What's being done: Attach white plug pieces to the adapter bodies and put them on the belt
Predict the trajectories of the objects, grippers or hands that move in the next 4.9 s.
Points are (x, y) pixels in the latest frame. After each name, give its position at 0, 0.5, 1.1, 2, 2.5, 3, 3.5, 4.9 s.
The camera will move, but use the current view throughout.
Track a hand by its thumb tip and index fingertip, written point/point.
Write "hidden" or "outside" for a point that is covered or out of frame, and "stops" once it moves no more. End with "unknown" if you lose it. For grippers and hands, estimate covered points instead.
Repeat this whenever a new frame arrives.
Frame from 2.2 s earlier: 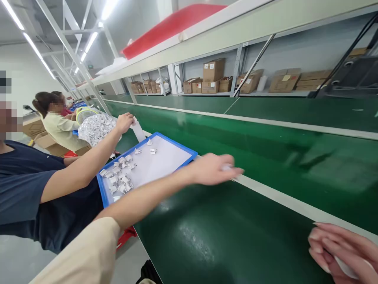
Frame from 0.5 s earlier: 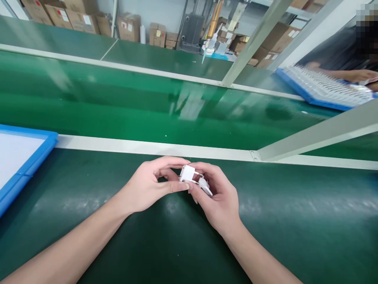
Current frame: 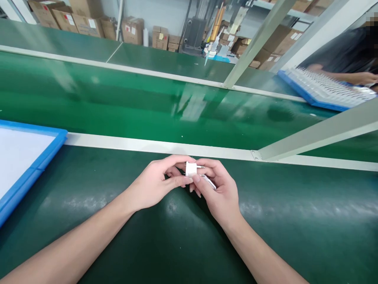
bunch of white plug pieces: (209, 182) (207, 181) (206, 186) (195, 191) (217, 166) (208, 177) (206, 187) (205, 188)
white two-pin plug piece: (191, 169) (187, 171) (185, 180) (189, 182) hidden hidden hidden hidden
white two-pin plug piece: outside outside outside outside outside outside (181, 177) (186, 176)
left hand: (193, 179)/(195, 164) (183, 164)/(187, 185) (183, 165)/(185, 171) (191, 175)/(178, 182) (147, 157)/(145, 139) outside (189, 175)/(179, 169) (188, 186)/(185, 167)
right hand: (192, 173)/(194, 165) (189, 177)/(193, 159) (187, 179)/(185, 173) (178, 190)/(179, 168) (205, 155)/(210, 155) (203, 161)/(208, 165) (188, 183)/(189, 166) (191, 180)/(190, 170)

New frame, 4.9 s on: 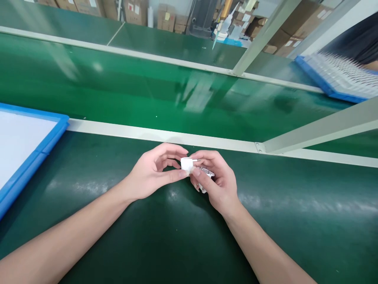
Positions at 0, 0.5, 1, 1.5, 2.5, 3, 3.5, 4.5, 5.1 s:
bunch of white plug pieces: (206, 177) (203, 177) (203, 174) (205, 175) (204, 177) (205, 176) (206, 175) (216, 170) (213, 178)
white two-pin plug piece: (187, 164) (187, 168) (189, 164) (188, 163) (188, 164) (191, 166) (202, 161) hidden hidden
left hand: (189, 173)/(186, 155) (189, 179)/(186, 159) (188, 175)/(187, 153) (188, 172)/(186, 154) (187, 161)/(186, 162) (192, 172)/(186, 171) (176, 148)/(185, 165) (65, 136)/(69, 136) outside
right hand: (192, 168)/(191, 158) (190, 166)/(189, 156) (190, 167)/(191, 157) (187, 171)/(190, 157) (188, 167)/(188, 159) (186, 173)/(185, 159) (209, 154)/(193, 156) (210, 151)/(215, 160) (211, 147)/(208, 160)

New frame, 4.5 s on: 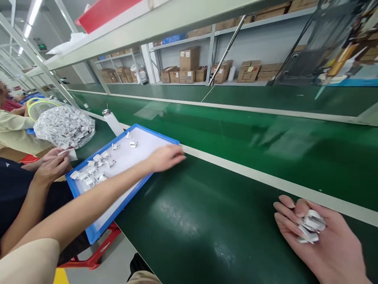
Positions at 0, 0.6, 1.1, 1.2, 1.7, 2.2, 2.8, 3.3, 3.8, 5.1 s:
bunch of white plug pieces: (311, 226) (305, 228) (297, 231) (297, 230) (286, 225) (292, 225) (293, 223) (291, 225) (290, 225) (278, 226)
white two-pin plug piece: (133, 144) (150, 134) (287, 205) (279, 207) (266, 200) (271, 203) (273, 201) (271, 202) stops
left hand: (181, 156)/(180, 157) (155, 136)/(154, 133) (272, 193)/(266, 198) (266, 194)/(262, 204) (263, 195)/(259, 204) (267, 213)/(260, 202) (268, 218)/(265, 197) (269, 219)/(267, 198) (272, 221)/(265, 202) (261, 214)/(269, 205)
right hand: (300, 201)/(308, 214) (300, 195)/(297, 209) (270, 211)/(276, 197) (270, 210)/(274, 195) (259, 214)/(261, 204) (268, 211)/(263, 206) (269, 210)/(270, 202) (265, 211)/(266, 205) (268, 209)/(268, 206) (272, 204)/(264, 204)

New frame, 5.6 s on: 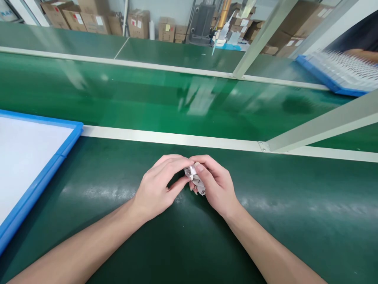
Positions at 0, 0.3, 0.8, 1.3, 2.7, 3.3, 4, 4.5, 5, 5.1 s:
bunch of white plug pieces: (198, 183) (199, 180) (214, 166) (210, 167) (215, 173) (203, 174) (211, 167) (211, 167) (211, 171) (210, 171)
white two-pin plug piece: (190, 171) (193, 166) (212, 151) hidden hidden hidden hidden hidden hidden hidden
white two-pin plug piece: hidden hidden hidden hidden (160, 146) (185, 166) (192, 160) (198, 164) stops
left hand: (186, 174)/(196, 165) (192, 181)/(192, 157) (177, 155)/(179, 153) (179, 154)/(182, 154) (171, 143)/(164, 149) (182, 165)/(189, 167) (197, 166)/(193, 155) (195, 171)/(199, 163) (194, 170)/(198, 158) (193, 165)/(193, 154)
right hand: (195, 163)/(187, 165) (196, 162)/(191, 161) (213, 149)/(204, 147) (214, 149)/(205, 153) (207, 155)/(206, 163) (184, 174)/(187, 157) (201, 160)/(200, 153) (193, 168)/(198, 155) (200, 164)/(198, 155) (200, 165)/(198, 154)

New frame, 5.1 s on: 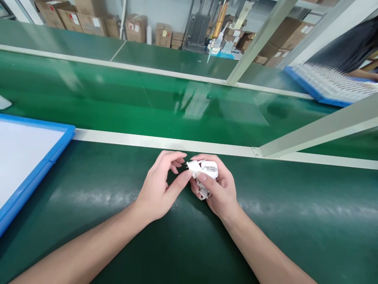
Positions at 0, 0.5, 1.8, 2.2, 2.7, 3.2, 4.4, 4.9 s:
bunch of white plug pieces: (206, 177) (204, 177) (208, 171) (207, 171) (173, 203) (161, 221) (176, 216) (176, 216)
white adapter body: (4, 103) (4, 103) (4, 103) (4, 103) (137, 128) (183, 196) (173, 181) (174, 185)
left hand: (188, 171)/(189, 160) (193, 173)/(191, 167) (206, 188)/(214, 155) (132, 115)/(128, 92) (146, 126)/(145, 115) (185, 178)/(182, 168) (184, 187)/(178, 173) (190, 202)/(176, 178)
right hand: (196, 172)/(194, 160) (201, 170)/(193, 161) (220, 153)/(202, 150) (217, 155)/(201, 152) (166, 219)/(159, 200) (154, 237)/(149, 220) (190, 166)/(194, 166) (193, 165)/(194, 161)

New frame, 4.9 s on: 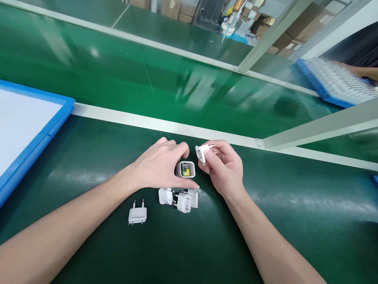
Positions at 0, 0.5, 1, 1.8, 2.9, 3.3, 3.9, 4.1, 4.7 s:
white two-pin plug piece: (203, 151) (188, 164) (188, 164) (187, 163) (188, 163) (188, 165) (191, 161) (193, 158) (152, 98)
white adapter body: (186, 169) (180, 168) (180, 167) (179, 165) (202, 175) (194, 175) (185, 166) (188, 164) (151, 88)
left hand: (196, 186)/(183, 163) (197, 189)/(179, 164) (194, 177)/(175, 164) (193, 177)/(176, 163) (197, 178)/(176, 162) (195, 177)/(176, 167) (198, 174)/(176, 167) (197, 172)/(184, 165) (153, 102)/(146, 93)
right hand: (204, 151)/(205, 147) (187, 167)/(189, 164) (188, 165)/(189, 164) (190, 165)/(187, 163) (189, 164)/(188, 164) (185, 167)/(188, 167) (193, 158)/(195, 161) (195, 155)/(196, 156) (197, 150)/(192, 149)

